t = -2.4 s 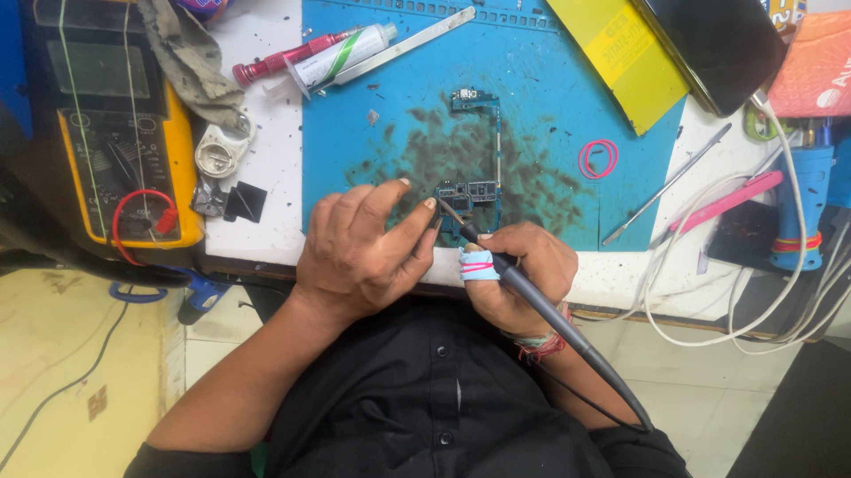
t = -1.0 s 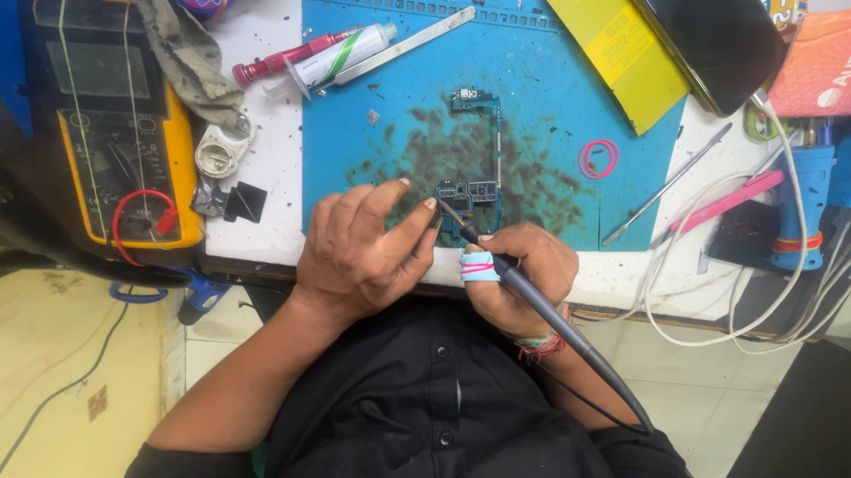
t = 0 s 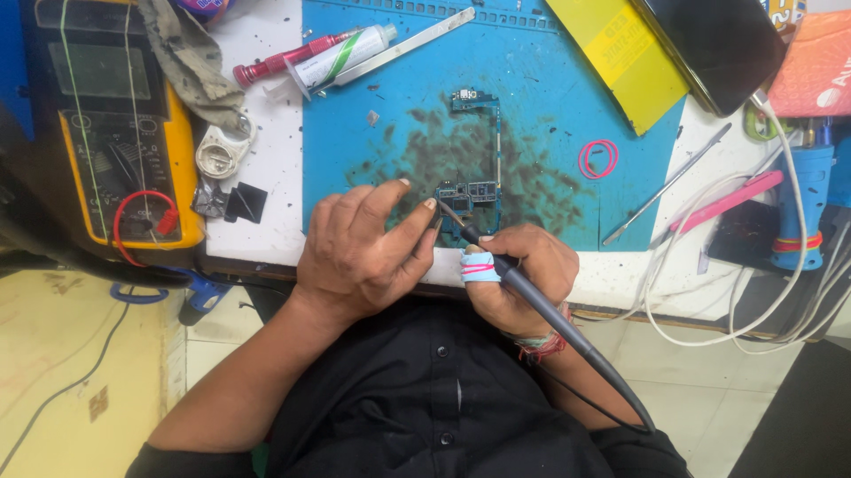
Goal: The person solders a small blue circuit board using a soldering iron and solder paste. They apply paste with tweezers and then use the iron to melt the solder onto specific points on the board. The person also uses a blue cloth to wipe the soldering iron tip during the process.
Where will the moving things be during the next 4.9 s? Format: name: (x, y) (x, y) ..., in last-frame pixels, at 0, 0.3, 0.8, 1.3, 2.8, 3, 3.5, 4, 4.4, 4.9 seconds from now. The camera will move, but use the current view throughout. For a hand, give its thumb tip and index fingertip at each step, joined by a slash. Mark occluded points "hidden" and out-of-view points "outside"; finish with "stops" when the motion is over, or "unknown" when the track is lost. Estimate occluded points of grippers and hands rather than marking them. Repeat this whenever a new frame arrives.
black soldering iron: (531, 295) (529, 295) (529, 294) (548, 280) (556, 187) stops
white and green solder paste syringe: (340, 56) (340, 56) (340, 56) (340, 56) (336, 63) (338, 67) (386, 157) (406, 170) (337, 91) (319, 89)
pink craft knife: (726, 202) (726, 202) (726, 202) (726, 202) (726, 202) (726, 202) (746, 185) (771, 149) (747, 153) (737, 156)
left hand: (429, 232)/(425, 203) (429, 233)/(425, 202) (430, 232)/(426, 203) (429, 231)/(428, 202) (324, 108)/(320, 52) (327, 122)/(326, 70) (396, 174)/(388, 137) (404, 185)/(402, 153) (337, 107)/(319, 67) (313, 100)/(311, 68)
right hand: (468, 248)/(492, 243) (468, 247)/(491, 242) (469, 247)/(492, 241) (500, 244)/(524, 231) (681, 223)/(698, 218) (639, 217)/(670, 205) (696, 204)/(717, 220) (722, 216)/(737, 201) (667, 197)/(687, 192) (493, 262)/(506, 250)

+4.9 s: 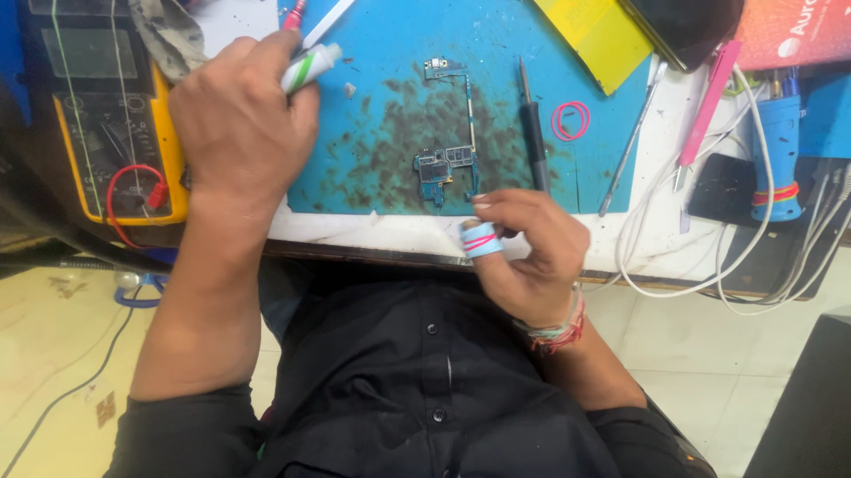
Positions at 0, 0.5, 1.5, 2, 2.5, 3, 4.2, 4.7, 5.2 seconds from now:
white and green solder paste syringe: (304, 68) (303, 74) (387, 158) (395, 164) (397, 165) (398, 167) (399, 167) (384, 146) (300, 43)
steel tweezers: (330, 19) (330, 19) (513, 217) (518, 219) (518, 221) (519, 222) (519, 226) (530, 208) (490, 230)
left hand: (296, 74)/(292, 42) (291, 84)/(291, 75) (407, 155)/(391, 147) (407, 157)/(394, 150) (406, 156)/(393, 151) (405, 157)/(393, 153) (404, 159)/(391, 153) (400, 151)/(384, 136) (365, 129)/(348, 89)
right hand: (474, 222)/(484, 207) (445, 238)/(455, 219) (475, 212)/(488, 183) (463, 208)/(476, 182) (470, 207)/(480, 182) (471, 208)/(481, 183) (470, 209)/(481, 185) (495, 210)/(507, 183) (462, 218)/(463, 192)

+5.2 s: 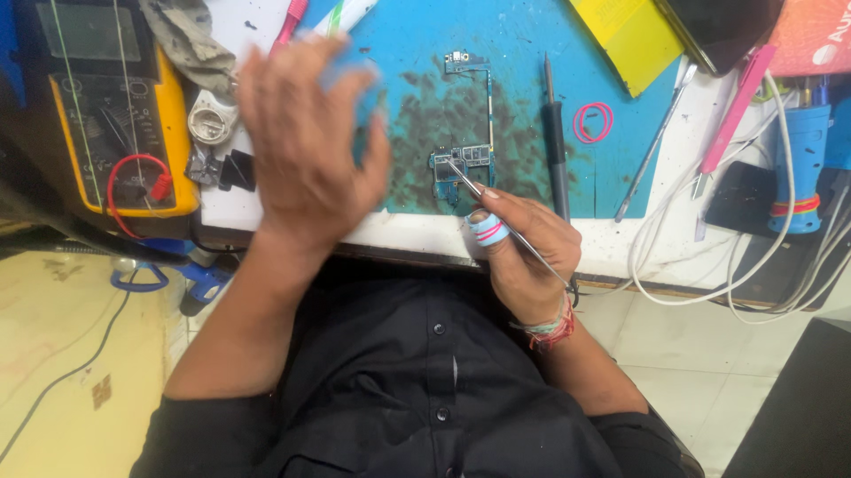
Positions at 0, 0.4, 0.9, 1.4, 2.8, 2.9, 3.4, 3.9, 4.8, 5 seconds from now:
steel tweezers: (512, 231) (492, 229) (503, 226) (502, 228) (515, 235) (518, 239) (518, 248) (519, 250) (490, 230) (486, 227)
left hand: (387, 120)/(373, 78) (438, 216)/(425, 155) (440, 213)/(427, 160) (440, 211)/(426, 159) (440, 205)/(429, 149) stops
right hand: (483, 217)/(486, 191) (465, 217)/(466, 193) (478, 216)/(480, 193) (475, 217)/(481, 198) (499, 227)/(498, 202) (503, 230)/(503, 208) (506, 240)/(501, 215) (505, 244)/(502, 216) (468, 223)/(472, 204) (469, 222)/(468, 203)

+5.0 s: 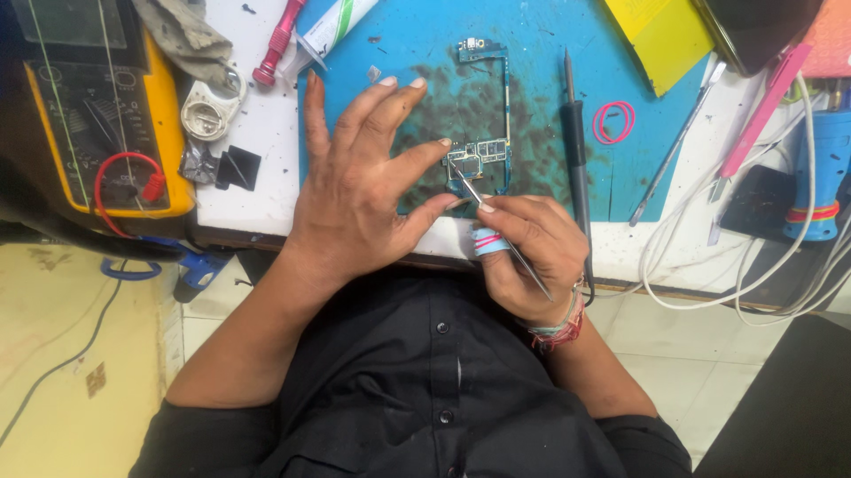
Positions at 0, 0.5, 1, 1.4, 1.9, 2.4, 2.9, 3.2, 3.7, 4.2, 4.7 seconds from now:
black soldering iron: (577, 159) (577, 159) (577, 159) (589, 161) (826, 202) (565, 237) (537, 247) (533, 250) (520, 251) (533, 244) (527, 250)
small blue circuit board: (480, 153) (481, 153) (478, 151) (479, 144) (486, 146) (481, 134) (481, 135) stops
steel tweezers: (500, 230) (498, 232) (680, 124) (681, 143) stops
left hand: (455, 205)/(442, 151) (456, 204)/(444, 150) (458, 205)/(449, 142) (456, 198)/(446, 138) (446, 198)/(439, 153) (438, 185)/(433, 156) stops
right hand: (483, 225)/(484, 207) (483, 229)/(481, 209) (652, 187)/(687, 167) (586, 202)/(594, 177) (793, 189)/(842, 161) (537, 213)/(561, 200) (505, 233)/(525, 218) (497, 233)/(519, 219) (486, 237)/(509, 223) (491, 223)/(518, 213) (480, 223)/(512, 217)

